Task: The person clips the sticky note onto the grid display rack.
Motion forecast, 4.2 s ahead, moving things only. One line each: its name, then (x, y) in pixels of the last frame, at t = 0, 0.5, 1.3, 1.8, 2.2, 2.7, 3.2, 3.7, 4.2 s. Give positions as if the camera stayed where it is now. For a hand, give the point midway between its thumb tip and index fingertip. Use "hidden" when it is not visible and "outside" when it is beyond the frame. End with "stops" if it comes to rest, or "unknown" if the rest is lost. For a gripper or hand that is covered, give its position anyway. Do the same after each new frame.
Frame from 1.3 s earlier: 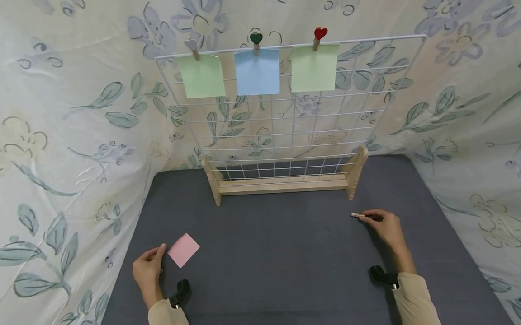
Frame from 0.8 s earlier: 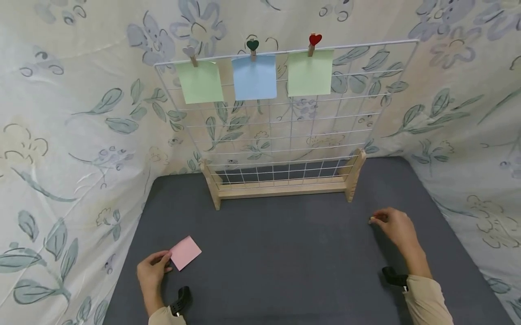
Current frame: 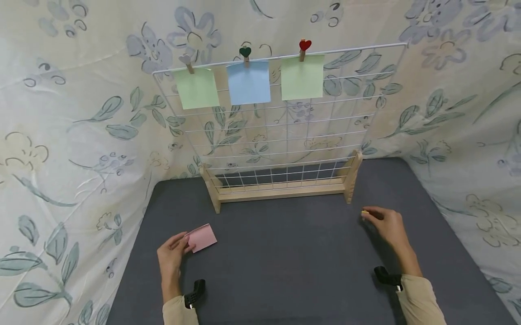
pink sticky note: (202, 238) (223, 223) (286, 203) (311, 190) (325, 176) (343, 143) (359, 112) (365, 85) (361, 76)
small wooden clip with yellow decoration: (364, 213) (363, 200) (349, 186) (347, 178) (352, 165) (362, 145) (368, 133) (394, 104) (398, 31)
left hand: (188, 236) (212, 221) (275, 197) (304, 184) (317, 165) (331, 134) (345, 100) (351, 69) (348, 57)
right hand: (366, 211) (363, 199) (349, 185) (347, 175) (352, 163) (361, 142) (369, 129) (396, 99) (400, 26)

